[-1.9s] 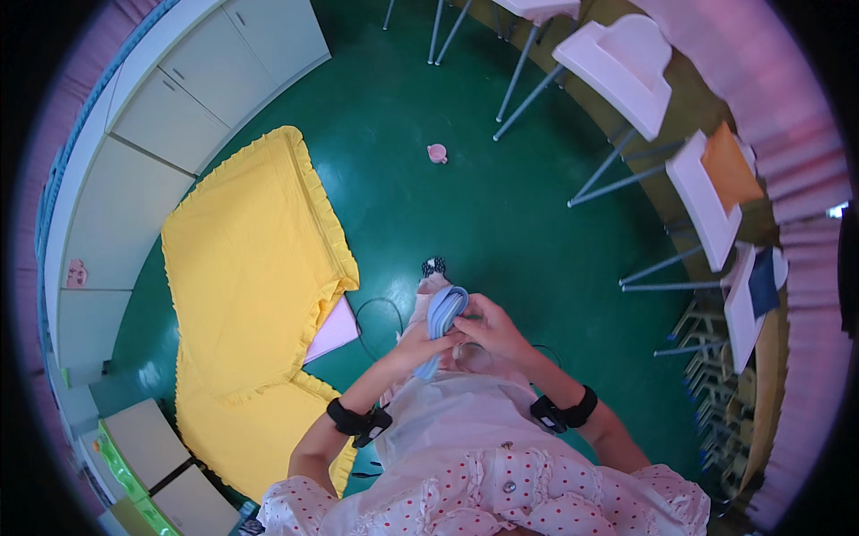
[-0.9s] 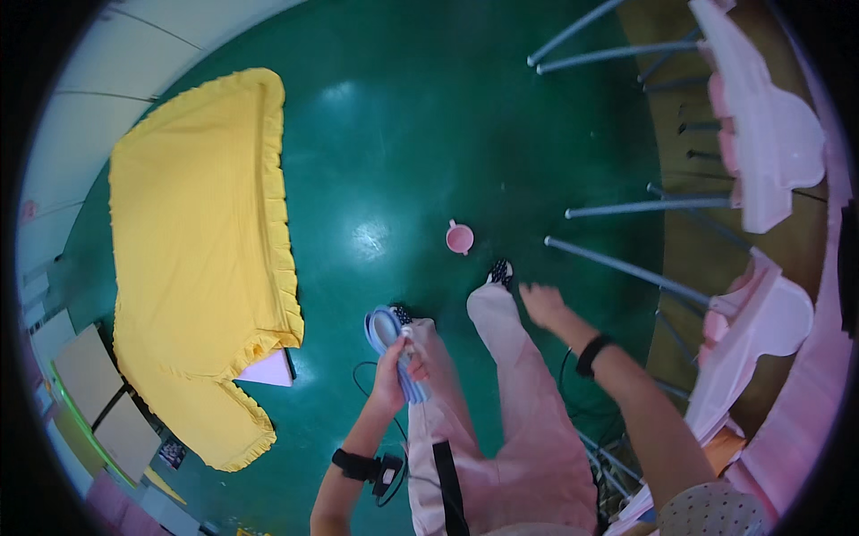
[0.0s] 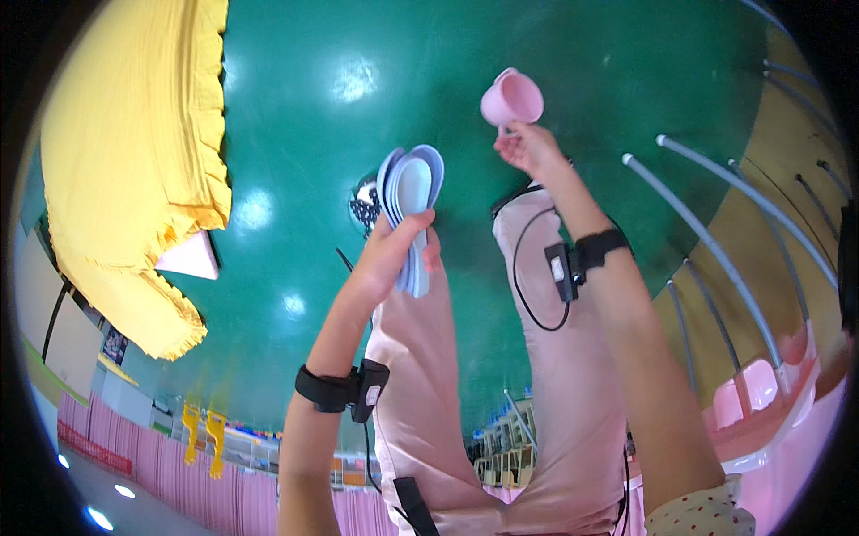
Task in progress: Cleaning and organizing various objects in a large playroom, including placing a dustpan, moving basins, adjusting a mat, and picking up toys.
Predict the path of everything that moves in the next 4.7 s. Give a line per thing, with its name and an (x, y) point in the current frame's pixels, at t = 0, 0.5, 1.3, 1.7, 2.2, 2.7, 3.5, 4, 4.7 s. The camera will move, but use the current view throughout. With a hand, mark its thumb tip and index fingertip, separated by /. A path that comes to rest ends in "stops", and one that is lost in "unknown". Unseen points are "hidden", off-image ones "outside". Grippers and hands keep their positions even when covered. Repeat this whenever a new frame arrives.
stack of blue spoons: (411, 204) hidden outside outside outside outside outside outside outside
pink two-handled cup: (513, 102) hidden outside outside outside outside outside outside outside

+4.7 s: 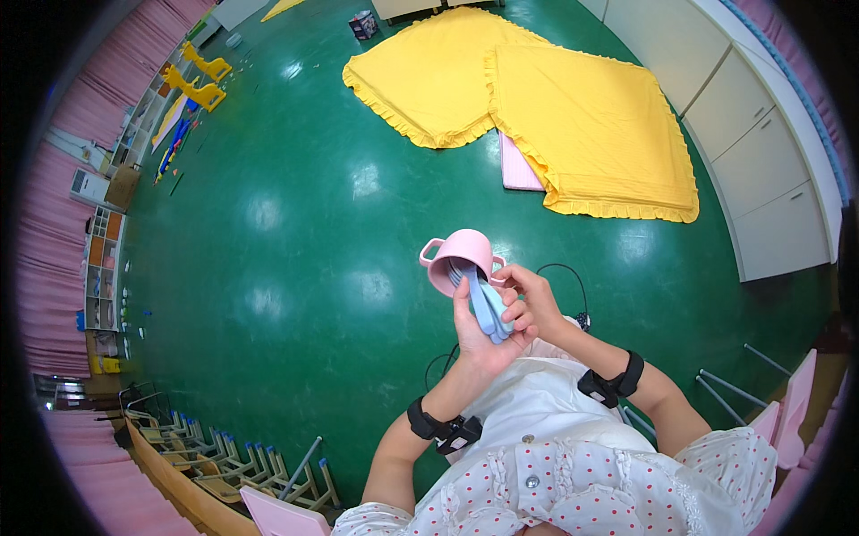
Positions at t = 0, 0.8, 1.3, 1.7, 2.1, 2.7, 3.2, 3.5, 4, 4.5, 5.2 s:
stack of blue spoons: (483, 300) (431, 214) (376, 138) (320, 124) (284, 85) (272, 42) (265, 28) (254, 27) (225, 30) (217, 32) (213, 43)
pink two-handled cup: (462, 261) (418, 210) (367, 131) (306, 130) (275, 96) (265, 48) (259, 33) (251, 30) (227, 31) (221, 33) (217, 42)
left hand: (464, 280)/(500, 300) (437, 220)/(461, 224) (323, 171)/(326, 172) (287, 159)/(280, 163) (271, 106)/(270, 106) (259, 54)/(262, 55) (253, 36)/(256, 38) (248, 31)/(251, 33) (228, 31)/(231, 31) (220, 33)/(223, 33) (218, 41)/(221, 41)
right hand: (503, 299)/(500, 281) (453, 230)/(447, 220) (387, 140)/(388, 139) (325, 124)/(319, 124) (288, 83)/(285, 83) (271, 40)/(271, 42) (270, 24)/(271, 25) (295, 12)/(301, 11) outside outside outside

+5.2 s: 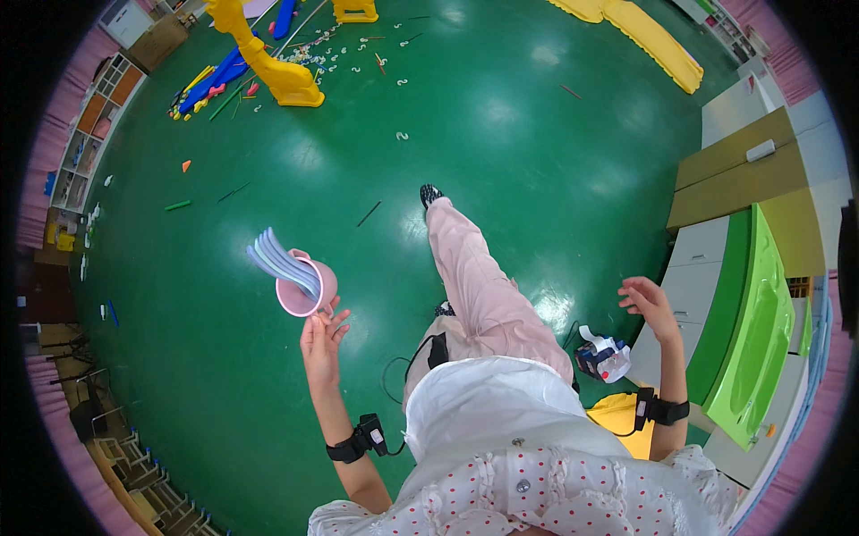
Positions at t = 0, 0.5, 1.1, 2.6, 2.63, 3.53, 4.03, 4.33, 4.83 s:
stack of blue spoons: (285, 264) (310, 183) (458, 24) outside outside outside outside outside outside
pink two-handled cup: (306, 287) (324, 215) (444, 59) outside outside outside outside outside outside
left hand: (312, 316)/(327, 317) (326, 235)/(340, 240) (435, 57)/(439, 71) outside outside outside outside outside outside
right hand: (632, 292)/(627, 289) (629, 225)/(623, 222) (594, 141)/(589, 141) outside outside outside outside outside outside

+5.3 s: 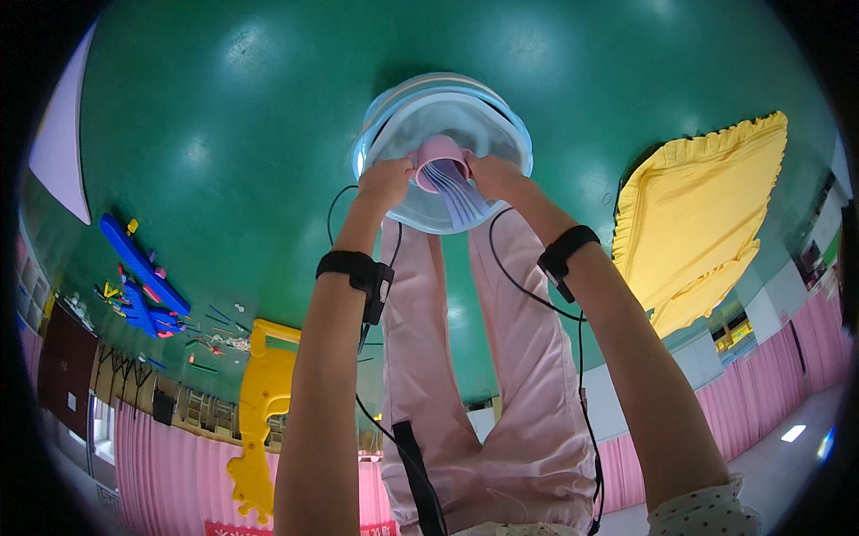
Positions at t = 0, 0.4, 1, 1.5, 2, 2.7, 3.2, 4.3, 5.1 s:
stack of blue spoons: (456, 192) (469, 186) (469, 186) (469, 186) (450, 177) (483, 145) (475, 150) (464, 143) (461, 165)
pink two-handled cup: (440, 162) (449, 155) (449, 155) (440, 162) (434, 154) (425, 155) (433, 157) (427, 159) (427, 174)
left hand: (409, 173)/(411, 174) (391, 147)/(384, 129) (386, 185)/(352, 160) (417, 186)/(412, 158) (419, 182)/(413, 185) (405, 166)/(403, 177) (408, 183)/(408, 191) (389, 179)/(354, 151) (342, 165)/(368, 156)
right hand: (476, 173)/(472, 161) (488, 132)/(488, 137) (515, 162)/(529, 131) (465, 172)/(477, 146) (452, 203)/(453, 181) (474, 173)/(474, 175) (461, 180)/(476, 163) (504, 145)/(518, 113) (539, 117)/(517, 125)

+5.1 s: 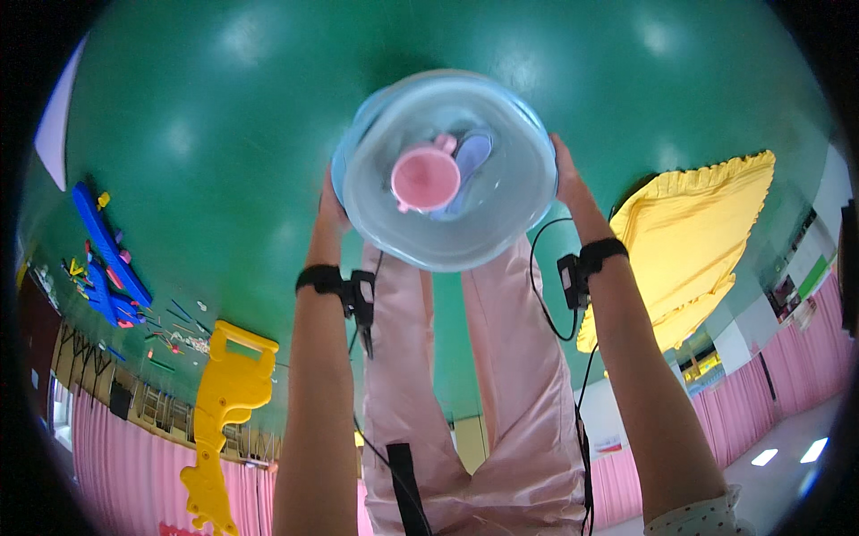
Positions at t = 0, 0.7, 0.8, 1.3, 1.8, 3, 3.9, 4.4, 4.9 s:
stack of blue spoons: (464, 170) outside hidden hidden hidden hidden hidden hidden hidden
pink two-handled cup: (425, 177) (130, 470) hidden hidden hidden hidden hidden hidden hidden
stack of light blue basins: (444, 169) outside hidden hidden hidden hidden hidden hidden hidden

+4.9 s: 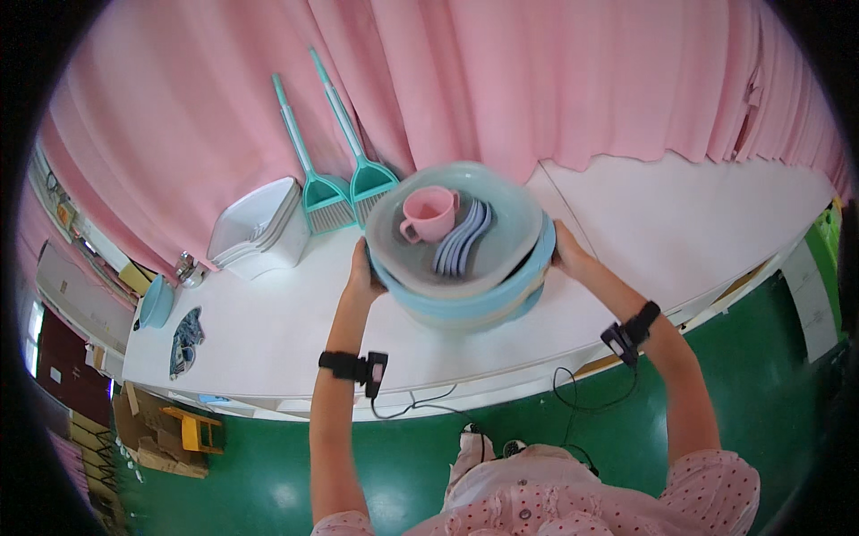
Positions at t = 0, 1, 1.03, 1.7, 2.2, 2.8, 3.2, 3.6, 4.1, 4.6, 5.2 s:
stack of blue spoons: (463, 237) (445, 177) (453, 170) hidden hidden hidden hidden hidden hidden hidden hidden
pink two-handled cup: (429, 213) (416, 162) (423, 155) hidden hidden hidden hidden hidden hidden hidden hidden
stack of light blue basins: (459, 247) (426, 189) (433, 186) (447, 206) (447, 206) hidden hidden hidden hidden hidden hidden
left hand: (364, 236)/(393, 240) (427, 208)/(416, 199) (436, 212)/(428, 206) outside outside outside unknown
right hand: (549, 220)/(533, 224) (476, 221)/(469, 178) (480, 218)/(474, 174) (448, 300)/(409, 284) outside outside outside outside outside (183, 519)/(181, 514) (160, 496)/(162, 492)

